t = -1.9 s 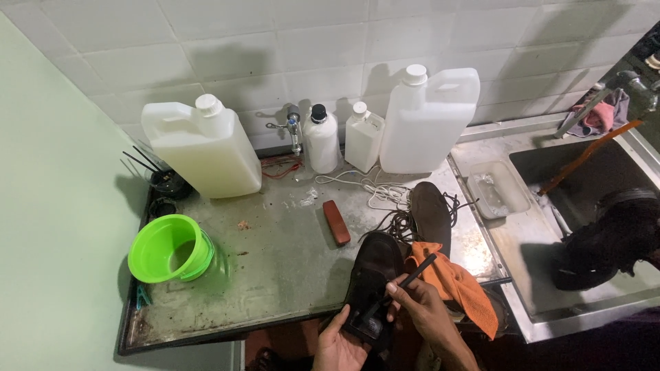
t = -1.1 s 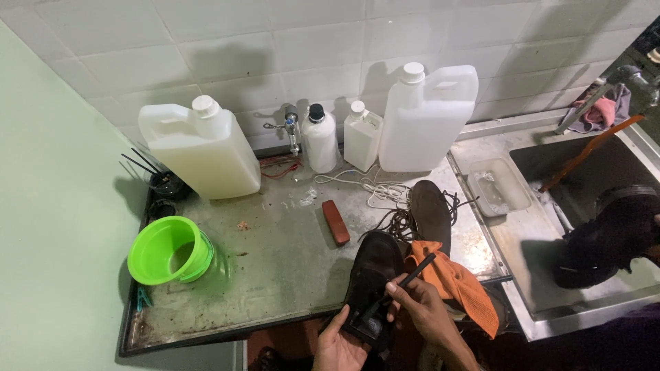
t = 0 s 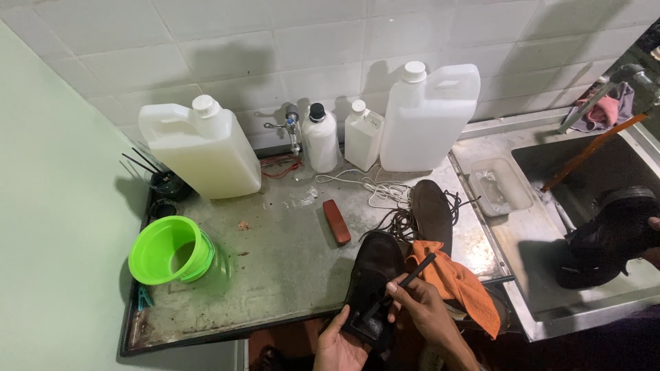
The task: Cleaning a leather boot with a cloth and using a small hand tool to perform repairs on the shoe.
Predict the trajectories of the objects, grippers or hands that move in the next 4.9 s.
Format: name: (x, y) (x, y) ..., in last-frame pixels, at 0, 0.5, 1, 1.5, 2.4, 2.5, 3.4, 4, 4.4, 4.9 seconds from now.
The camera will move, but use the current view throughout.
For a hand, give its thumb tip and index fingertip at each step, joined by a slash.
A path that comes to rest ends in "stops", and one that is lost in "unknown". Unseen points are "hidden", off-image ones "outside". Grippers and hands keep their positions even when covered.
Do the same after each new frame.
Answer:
right hand: (388, 283)/(386, 293) (388, 283)/(386, 293) (388, 283)/(386, 293) (387, 282)/(387, 292) (385, 285)/(386, 292) (384, 286)/(385, 293) (375, 298)/(376, 308) (380, 289)/(379, 295) (379, 286)/(377, 293) (385, 282)/(387, 295)

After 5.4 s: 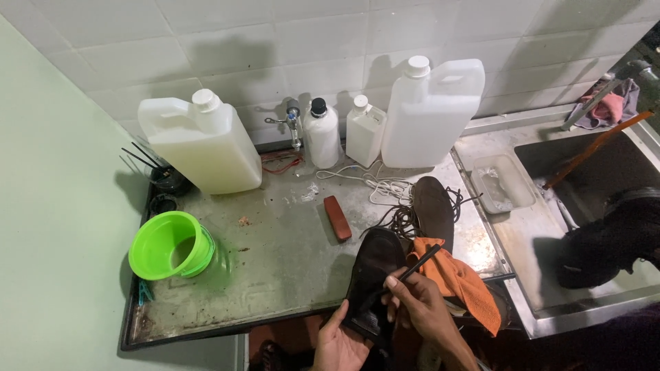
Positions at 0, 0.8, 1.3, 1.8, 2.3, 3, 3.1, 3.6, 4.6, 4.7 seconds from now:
thin black brush tool: (401, 278) (404, 276) (404, 277) (403, 277) (397, 282) (392, 282) stops
right hand: (389, 278)/(387, 288) (395, 275)/(390, 286) (389, 277)/(387, 294) (388, 279)/(385, 295) (381, 283)/(373, 296) (374, 287)/(369, 297) (373, 285)/(369, 296) (372, 285)/(368, 297) stops

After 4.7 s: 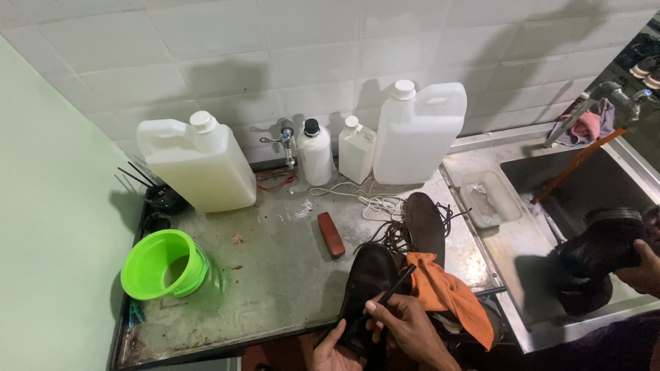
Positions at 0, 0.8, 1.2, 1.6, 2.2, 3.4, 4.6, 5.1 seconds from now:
thin black brush tool: (384, 298) (393, 294) (392, 294) (402, 298) (405, 296) (413, 298) (407, 295) (385, 305)
left hand: (342, 318)/(365, 310) (339, 317)/(363, 307) (340, 317)/(362, 305) (340, 317)/(364, 305) (340, 319)/(365, 306) (368, 338)/(370, 315) stops
right hand: (367, 301)/(364, 317) (375, 297)/(373, 309) (379, 295)/(376, 307) (392, 290)/(390, 306) (394, 293)/(390, 308) (405, 298)/(401, 313) (396, 296)/(394, 315) (373, 303)/(373, 319)

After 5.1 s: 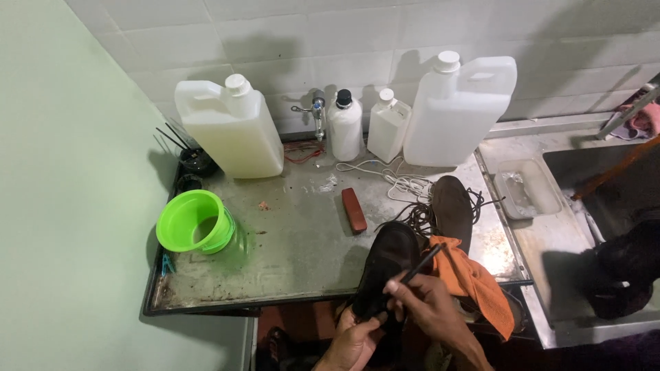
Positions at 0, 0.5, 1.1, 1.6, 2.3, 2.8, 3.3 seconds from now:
thin black brush tool: (404, 280) (403, 275) (417, 264) (424, 263) (423, 264) (423, 264) (434, 278)
right hand: (393, 277)/(391, 292) (393, 275)/(386, 286) (400, 265)/(392, 275) (408, 262)/(400, 272) (415, 259)/(407, 271) (412, 260)/(405, 273) (427, 270)/(421, 288)

